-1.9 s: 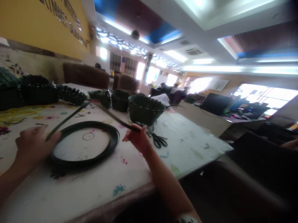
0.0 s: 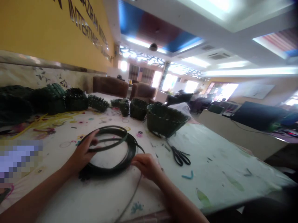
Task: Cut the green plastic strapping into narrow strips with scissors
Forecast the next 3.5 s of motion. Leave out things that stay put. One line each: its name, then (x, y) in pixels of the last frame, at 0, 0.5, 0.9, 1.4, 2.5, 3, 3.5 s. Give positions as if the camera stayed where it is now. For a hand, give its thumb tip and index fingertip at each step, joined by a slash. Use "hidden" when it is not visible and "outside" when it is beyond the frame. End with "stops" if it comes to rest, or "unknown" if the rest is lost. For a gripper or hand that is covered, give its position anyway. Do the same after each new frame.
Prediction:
large green woven basket: (167, 120) (167, 120) (167, 120) (174, 121) (191, 127) stops
short length of green plastic strapping: hidden hidden hidden (149, 125) (153, 118) (112, 131) (62, 118)
left hand: (97, 148)/(98, 131) (104, 159)/(109, 144) (103, 156)/(108, 149) (104, 155)/(108, 151) (102, 160)/(106, 157) (91, 139)/(99, 140) (69, 132)/(71, 130)
right hand: (130, 161)/(130, 167) (140, 146)/(139, 146) (164, 126)/(169, 114) (186, 120)/(187, 122) (151, 125)/(150, 125) (134, 143)/(132, 147) (139, 145)/(135, 150)

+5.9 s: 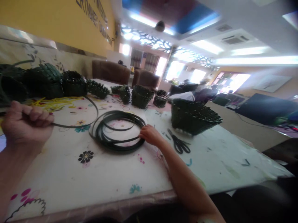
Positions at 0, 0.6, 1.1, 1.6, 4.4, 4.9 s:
coil of green plastic strapping: (120, 131) (123, 130) (146, 121) stops
black-handled scissors: (178, 142) (178, 142) (178, 142) (176, 142) (176, 140) (162, 133)
short length of green plastic strapping: (33, 111) (79, 84) (77, 78) (76, 105) hidden (90, 80)
left hand: (20, 103)/(25, 117) (69, 111)/(67, 123) (88, 122)/(88, 120) (86, 133)/(88, 132) unknown
right hand: (138, 135)/(142, 138) (130, 143)/(135, 143) (153, 125)/(156, 125) (174, 140)/(171, 137) (178, 149)/(176, 142) (158, 131)/(158, 132)

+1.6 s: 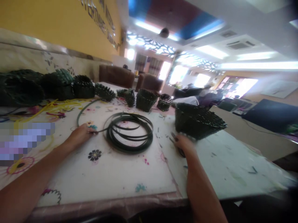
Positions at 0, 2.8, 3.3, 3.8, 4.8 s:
black-handled scissors: (179, 146) (182, 145) (170, 139) (119, 141) (116, 143)
short length of green plastic strapping: (86, 107) hidden (101, 84) (108, 89) (121, 107)
right hand: (177, 143)/(175, 140) (182, 152)/(180, 145) (163, 133)/(162, 134) (119, 138)/(117, 142) (117, 152)/(119, 143)

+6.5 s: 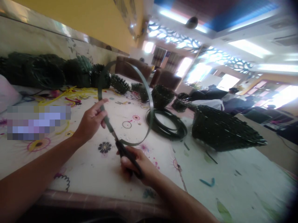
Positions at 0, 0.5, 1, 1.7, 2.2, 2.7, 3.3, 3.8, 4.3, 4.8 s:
black-handled scissors: (124, 152) (123, 151) (124, 152) (123, 154) (127, 158) (124, 155) (124, 155) (124, 154) (124, 154) (124, 151)
short length of green plastic strapping: (130, 64) (130, 60) (124, 54) (117, 56) (49, 40) (63, 69) (43, 63) (10, 15) (44, 63) (40, 65)
left hand: (107, 112)/(107, 100) (107, 112)/(107, 99) (105, 108)/(104, 98) (103, 108)/(100, 95) (104, 108)/(99, 100) (106, 111)/(102, 106) (101, 106)/(99, 109) (103, 109)/(101, 112) (102, 110)/(100, 111) (103, 112)/(102, 114)
right hand: (118, 158)/(118, 156) (118, 160)/(118, 156) (119, 159)/(118, 157) (115, 163)/(118, 162) (116, 163)/(116, 158) (116, 162)/(117, 159) (113, 167)/(116, 157) (116, 163)/(116, 156) (114, 165)/(117, 155) (118, 160)/(117, 153)

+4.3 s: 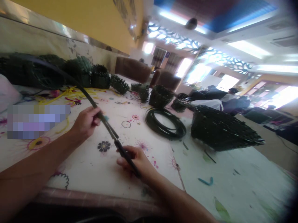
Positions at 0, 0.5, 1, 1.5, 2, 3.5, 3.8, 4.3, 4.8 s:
short length of green plastic strapping: (44, 63) (41, 65) (43, 61) (44, 60) (45, 57) (50, 60) (47, 63) (67, 57) (44, 63)
left hand: (102, 109)/(100, 110) (102, 112)/(101, 113) (101, 107)/(99, 109) (100, 105)/(98, 108) (100, 105)/(97, 108) (105, 110)/(103, 113) (98, 104)/(101, 110) (102, 105)/(100, 112) (102, 106)/(102, 112)
right hand: (113, 163)/(116, 154) (117, 158)/(116, 152) (114, 160)/(115, 152) (116, 158)/(117, 152) (118, 159)/(115, 153) (116, 160)/(120, 157) (115, 161)/(120, 158) (115, 161)/(117, 154) (113, 163)/(118, 158)

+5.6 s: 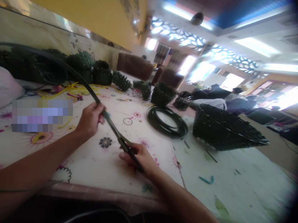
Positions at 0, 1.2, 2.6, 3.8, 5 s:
short length of green plastic strapping: (44, 54) (45, 60) (49, 62) (51, 51) (47, 46)
right hand: (117, 156)/(120, 153) (116, 156)/(121, 151) (118, 156)/(123, 152) (118, 158)/(124, 158) (115, 158)/(123, 159)

